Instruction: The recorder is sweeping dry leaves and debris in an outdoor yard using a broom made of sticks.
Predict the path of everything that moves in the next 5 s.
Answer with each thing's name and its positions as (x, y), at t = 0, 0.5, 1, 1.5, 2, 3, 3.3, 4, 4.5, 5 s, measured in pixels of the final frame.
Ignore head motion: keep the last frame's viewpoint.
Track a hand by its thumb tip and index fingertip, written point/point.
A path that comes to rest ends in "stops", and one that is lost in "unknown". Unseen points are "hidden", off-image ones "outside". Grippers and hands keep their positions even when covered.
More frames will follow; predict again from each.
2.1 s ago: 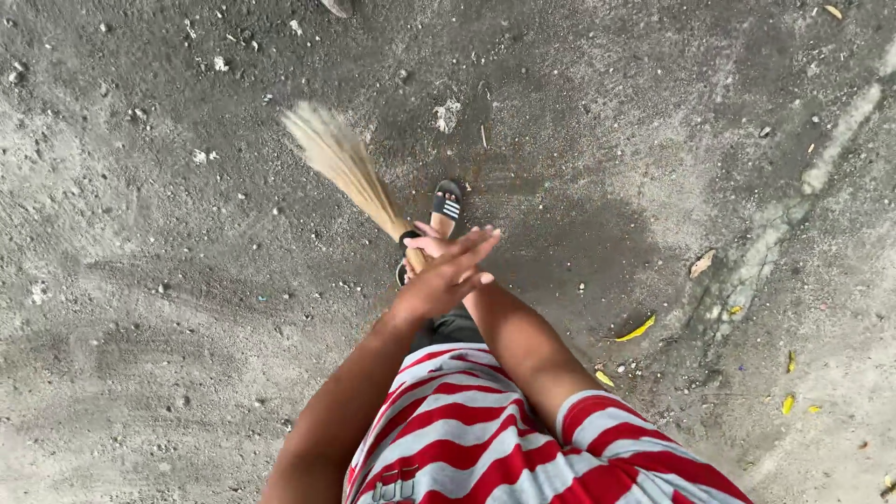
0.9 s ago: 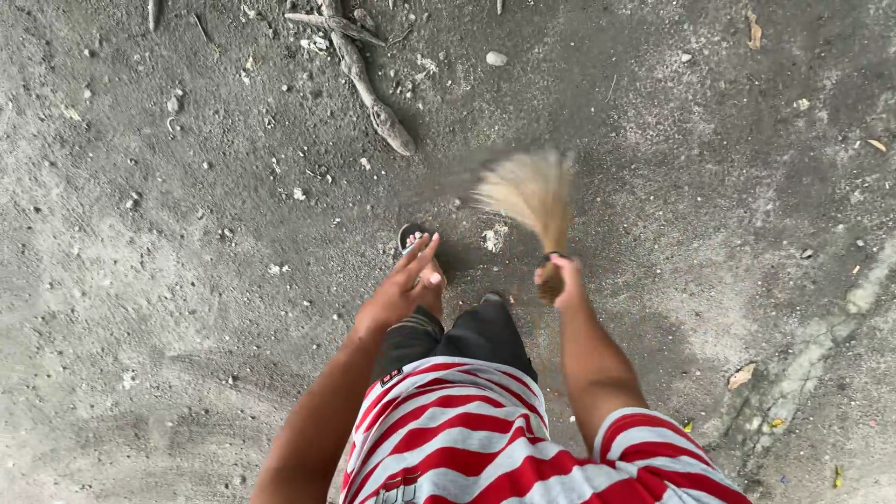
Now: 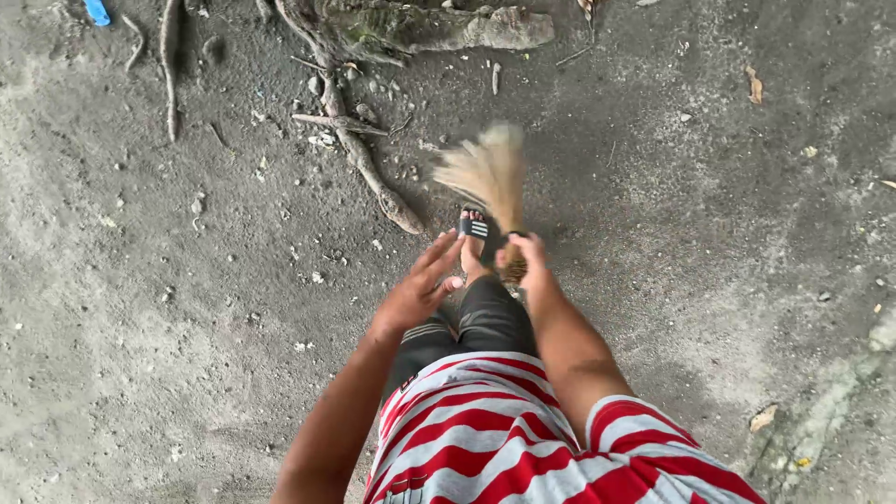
stick broom: (496, 199) (510, 124) (370, 68) (429, 18) outside outside (426, 79) outside outside outside
left hand: (462, 284)/(461, 239) (423, 194)/(421, 149) (264, 113)/(270, 68) (284, 46)/(302, 6) outside outside outside outside outside outside
right hand: (511, 235)/(513, 234) (492, 180)/(510, 167) (387, 112)/(387, 120) (402, 84)/(413, 88) outside (315, 54)/(333, 59) (370, 99)/(396, 109) outside outside outside

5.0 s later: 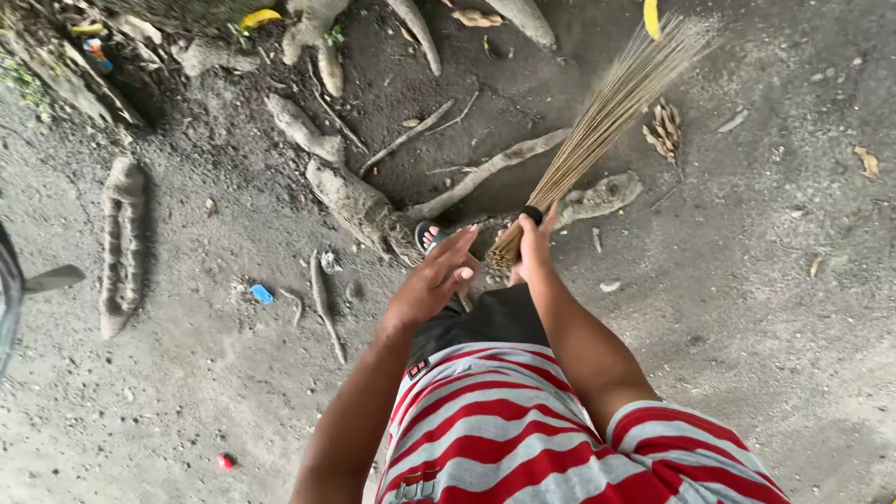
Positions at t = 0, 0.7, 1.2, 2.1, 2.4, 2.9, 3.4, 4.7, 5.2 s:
stick broom: (588, 144) (317, 100) (221, 34) (201, 19) (242, 33) (250, 23) outside (500, 71) (503, 54)
left hand: (471, 273)/(473, 231) (325, 143)/(316, 88) (231, 66)/(221, 19) outside outside outside outside outside outside
right hand: (523, 219)/(550, 204) (355, 153)/(361, 134) (271, 61)/(277, 59) (302, 67)/(294, 54) (291, 78)/(290, 74) (284, 83)/(288, 69) (255, 77)/(246, 90) (453, 100)/(467, 96) (498, 92)/(496, 87)

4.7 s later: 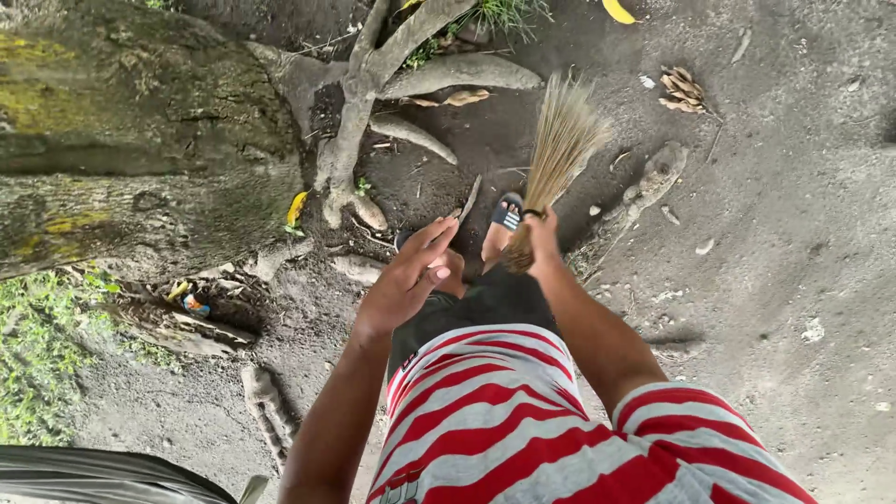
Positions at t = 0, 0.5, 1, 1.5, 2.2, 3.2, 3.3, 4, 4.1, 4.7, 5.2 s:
stick broom: (550, 171) (534, 146) (459, 139) (450, 142) (491, 152) (541, 157) (582, 169) (660, 266) (642, 245) (793, 64) (788, 132)
left hand: (449, 268)/(454, 227) (507, 250)/(507, 210) (561, 227)/(567, 190) (533, 178)/(548, 142) (480, 140)/(503, 109) (556, 127)/(579, 102) (576, 118)/(596, 96) (814, 115)/(827, 107) (818, 94)/(827, 88) outside outside
right hand: (525, 217)/(530, 203) (548, 179)/(541, 173) (507, 182)/(495, 177) (481, 185)/(470, 181) (484, 195)/(491, 185) (565, 201)/(564, 199) (592, 196)/(594, 190) (629, 242)/(624, 246) (633, 218)/(626, 216) (738, 98)/(743, 108) (762, 124)/(742, 126)

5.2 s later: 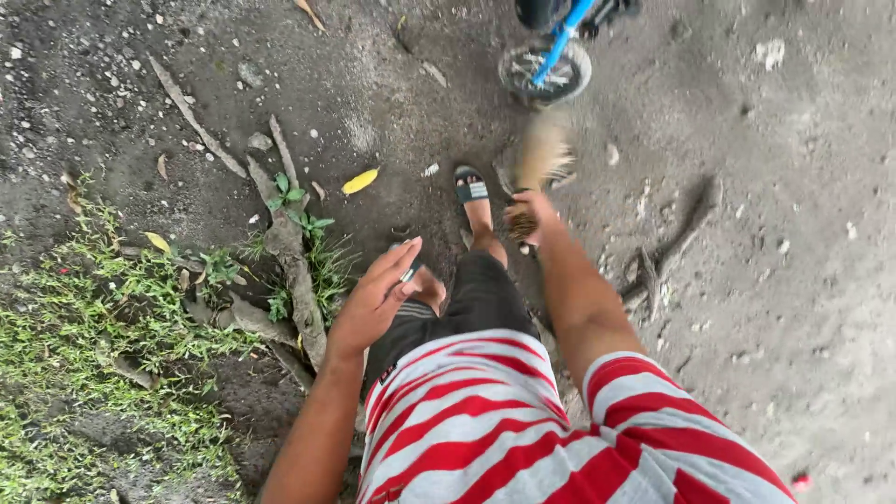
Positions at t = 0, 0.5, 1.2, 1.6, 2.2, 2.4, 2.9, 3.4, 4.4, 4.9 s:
stick broom: (535, 171) (395, 152) (598, 109) (607, 136) (550, 106) (497, 70) (392, 220) (354, 110) (440, 21) outside
left hand: (415, 284)/(417, 243) (455, 210)/(447, 171) (533, 149)/(533, 107) (585, 146)/(591, 109) (561, 138)/(561, 103) (544, 130)/(540, 97) (430, 188)/(410, 153) (329, 206)/(312, 169) (154, 29)/outside outside
right hand: (516, 193)/(509, 205) (475, 229)/(465, 187) (589, 166)/(611, 147) (600, 202)/(616, 182) (543, 132)/(537, 141) (536, 152)/(534, 124) (434, 227)/(424, 220) (399, 169)/(399, 142) (410, 49)/(413, 54) outside

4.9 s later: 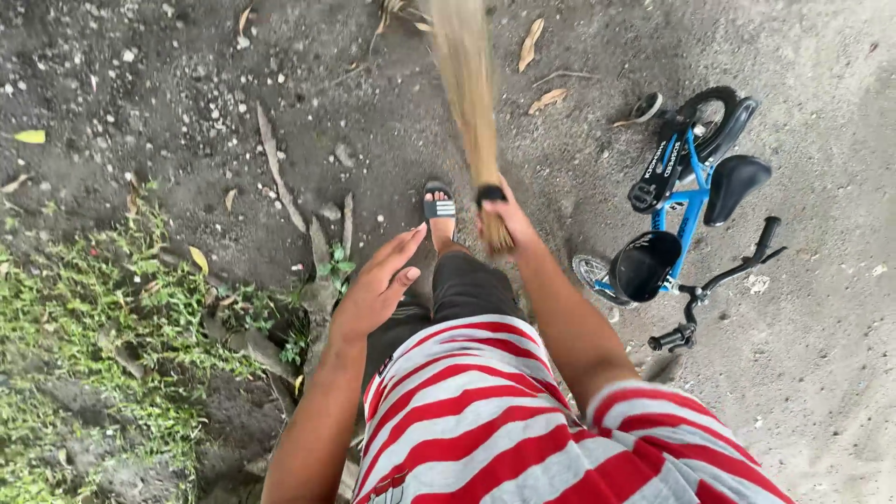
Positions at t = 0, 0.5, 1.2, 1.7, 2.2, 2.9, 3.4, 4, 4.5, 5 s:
stick broom: (476, 126) (491, 83) (119, 338) (155, 376) (170, 417) (203, 376) (200, 385) (227, 387) (183, 265) (164, 300)
left hand: (419, 270)/(421, 229) (377, 248)/(376, 208) (205, 317)/(187, 313) (178, 388)/(154, 385) (176, 419)/(166, 436) (220, 468)/(199, 469) (204, 486)/(185, 480) (187, 491)/(158, 488) (182, 486)/(154, 479) (158, 497)/(132, 491)
right hand: (485, 205)/(495, 174) (491, 131)/(489, 137) (300, 357)/(253, 311) (179, 356)/(189, 340) (210, 368)/(221, 351) (229, 368)/(240, 365) (230, 380)/(236, 355) (253, 378)/(256, 369) (223, 299)/(253, 288) (188, 295)/(203, 289)

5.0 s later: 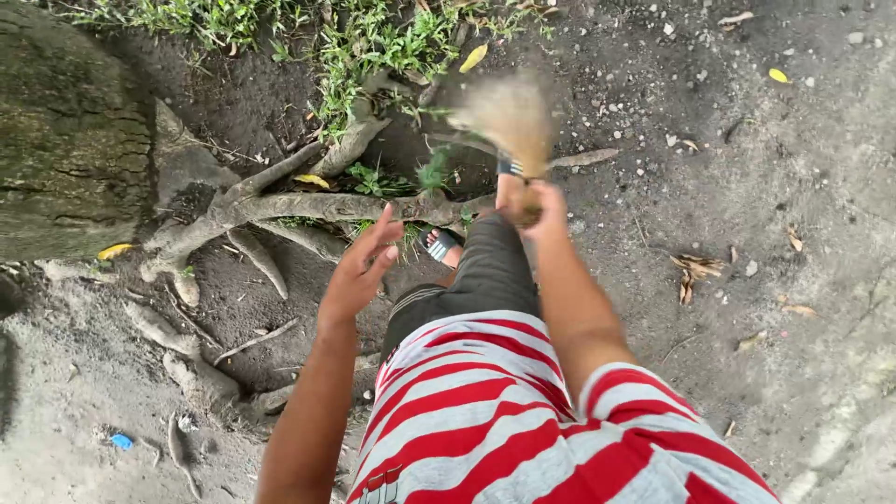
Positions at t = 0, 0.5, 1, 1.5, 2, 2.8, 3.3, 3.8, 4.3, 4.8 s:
stick broom: (521, 143) (461, 98) (745, 69) (414, 15) outside outside outside outside outside outside
pale yellow leaf: (473, 57) (473, 57) outside hidden hidden hidden hidden hidden hidden hidden
left hand: (395, 250)/(388, 207) (473, 163)/(468, 117) (520, 109)/(516, 62) (471, 32)/outside outside outside outside outside outside outside
right hand: (537, 181)/(529, 182) (489, 159)/(492, 145) (665, 103)/(693, 108) (456, 79)/(452, 64) (547, 24)/(582, 23) outside outside outside outside outside

